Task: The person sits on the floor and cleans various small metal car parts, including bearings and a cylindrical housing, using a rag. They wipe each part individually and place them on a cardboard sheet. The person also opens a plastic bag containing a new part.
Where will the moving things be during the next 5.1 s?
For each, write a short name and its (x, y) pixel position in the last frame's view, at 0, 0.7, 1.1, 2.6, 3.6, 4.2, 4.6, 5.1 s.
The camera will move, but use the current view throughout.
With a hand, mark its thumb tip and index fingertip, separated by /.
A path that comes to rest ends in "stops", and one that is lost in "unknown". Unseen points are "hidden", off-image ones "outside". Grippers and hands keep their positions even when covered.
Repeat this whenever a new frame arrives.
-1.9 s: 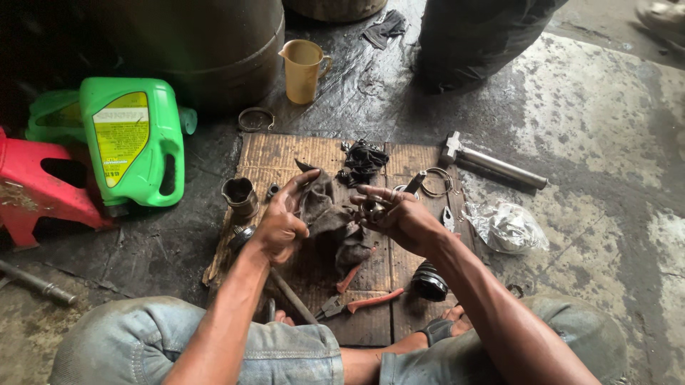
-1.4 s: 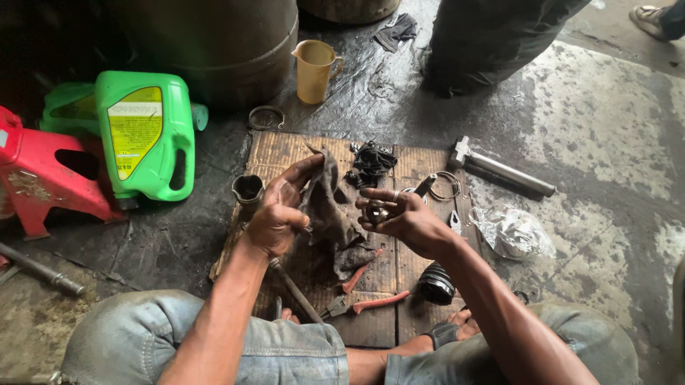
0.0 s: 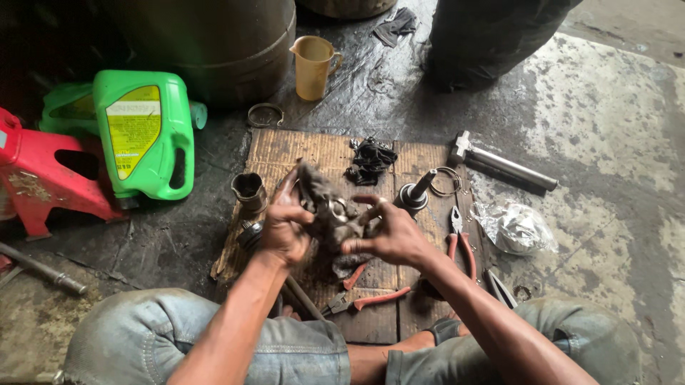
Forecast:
three-armed metal tripod joint: (336, 210) (338, 211) (348, 221) (357, 211) (351, 220) (346, 233) (325, 226) (340, 231)
dark greasy rag: (334, 222) (348, 193) (341, 203) (341, 212) (342, 218) (345, 225) (337, 226) (336, 243)
left hand: (309, 214)/(310, 157) (298, 213)/(311, 165) (304, 219)/(327, 173) (318, 215)/(331, 195) (320, 206)/(325, 183) (316, 223)/(330, 192) (295, 216)/(306, 179) (311, 226)/(324, 186)
right hand: (344, 250)/(355, 200) (361, 211)/(354, 206) (358, 219)/(346, 207) (367, 212)/(362, 214) (369, 214)/(364, 212) (369, 233)/(368, 231) (389, 214)/(387, 209) (364, 227)/(354, 219)

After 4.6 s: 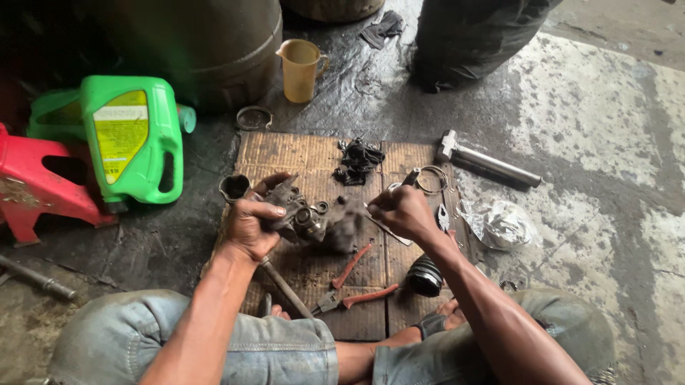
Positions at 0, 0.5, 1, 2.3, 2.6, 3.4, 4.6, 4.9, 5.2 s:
three-armed metal tripod joint: (307, 221) (324, 226) hidden (329, 206) (335, 206) hidden (375, 237) stops
dark greasy rag: (318, 220) (319, 237) (309, 228) (337, 261) stops
left hand: (277, 211)/(289, 176) (294, 222)/(307, 182) (278, 210)/(281, 178) (317, 202)/(323, 202) (326, 210)/(327, 204) (311, 208)/(312, 219) (310, 197)/(307, 210) (313, 221)/(312, 216) (328, 198)/(331, 198)
right hand: (373, 209)/(371, 205) (346, 222)/(338, 215) (361, 212)/(362, 198) (341, 220)/(339, 193) (335, 219)/(338, 198) (339, 221)/(334, 209) (363, 206)/(356, 225) (363, 211)/(356, 227) (366, 211)/(359, 224)

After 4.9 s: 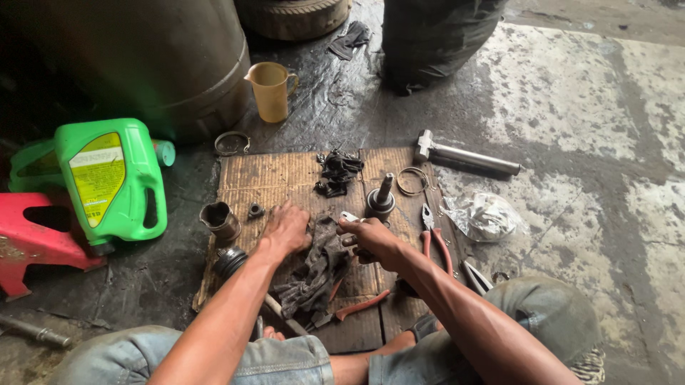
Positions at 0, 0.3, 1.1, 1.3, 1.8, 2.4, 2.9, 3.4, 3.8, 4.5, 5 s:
three-armed metal tripod joint: (354, 246) (365, 248) hidden hidden hidden (372, 233) (399, 213) (387, 222) (386, 224) (385, 249) (376, 257)
small metal bearing ring: (308, 219) (310, 216) (287, 233) (287, 233) (287, 233) (287, 233) (287, 233) (287, 233) (287, 233) (287, 233) hidden
small metal bearing ring: hidden hidden hidden hidden (340, 218) (330, 220) (317, 221) (312, 218) (306, 220) (304, 254) (292, 232)
left hand: (298, 237)/(297, 232) (303, 213)/(307, 212) (340, 236)/(347, 233) (333, 241)/(342, 240) (328, 216)/(333, 206) (323, 221)/(322, 212) (308, 220)/(310, 212) (303, 219)/(306, 211) (300, 219)/(302, 213) (299, 259)/(310, 251) (309, 238)/(305, 229)
right hand: (340, 221)/(338, 238) (343, 221)/(341, 234) (377, 242)/(385, 242) (375, 245)/(384, 243) (370, 248)/(377, 240) (372, 190)/(354, 221) (394, 167)/(347, 192) (374, 176)/(345, 188) (386, 169)/(349, 191) (358, 225)/(364, 229) (396, 231)/(409, 236)

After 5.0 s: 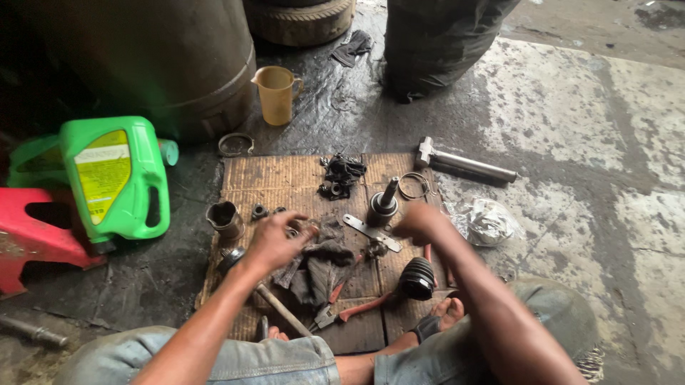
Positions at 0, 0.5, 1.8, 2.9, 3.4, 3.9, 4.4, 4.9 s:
clear plastic bag with white contents: (487, 224) (473, 199) (308, 260) (313, 252) (308, 258) (356, 292) stops
white cloth with a red mark: hidden hidden hidden (339, 192) (379, 178) (329, 210) (317, 204) (333, 209)
left hand: (311, 234)/(306, 225) (300, 225)/(299, 228) (290, 243)/(299, 218) (305, 237)/(317, 214) (316, 252)/(299, 217) (342, 237)/(337, 225) (292, 194)/(294, 193) (300, 188)/(340, 188)
right hand: (396, 230)/(409, 235) (496, 187)/(497, 193) (356, 260)/(347, 252) (357, 186)/(352, 193) (415, 153)/(411, 153) (342, 197)/(336, 181) (360, 192)/(350, 177) (349, 195)/(343, 180)

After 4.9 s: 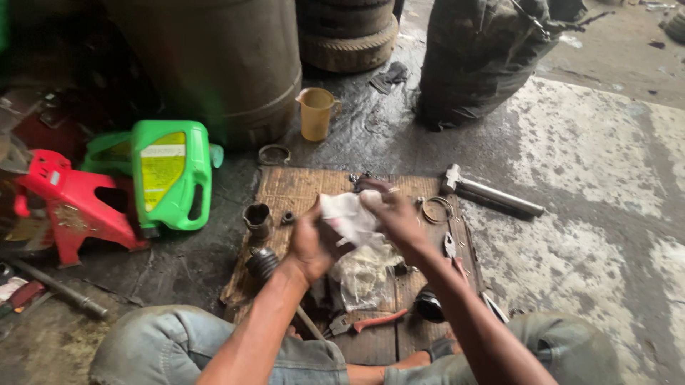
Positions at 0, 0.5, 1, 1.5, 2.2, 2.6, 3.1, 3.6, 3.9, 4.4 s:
white cloth with a red mark: (351, 216) (324, 219) (338, 207) (368, 205) (336, 217) (360, 215) (347, 211) (324, 190) (335, 203) (308, 199)
left hand: (323, 193)/(359, 197) (280, 199)/(333, 197) (290, 189)/(350, 185) (308, 187)/(324, 197) (306, 181)/(333, 188) (312, 184)/(340, 192) (309, 191)/(335, 187) (302, 180)/(328, 173) (323, 197)/(337, 193) (303, 182)/(313, 189)
right hand: (367, 205)/(363, 191) (330, 219)/(325, 217) (340, 217)/(336, 230) (336, 225)/(337, 193) (334, 270)/(328, 236) (331, 261)/(323, 241) (366, 201)/(354, 175) (431, 183)/(376, 170) (370, 190)/(354, 160) (435, 191)/(429, 181)

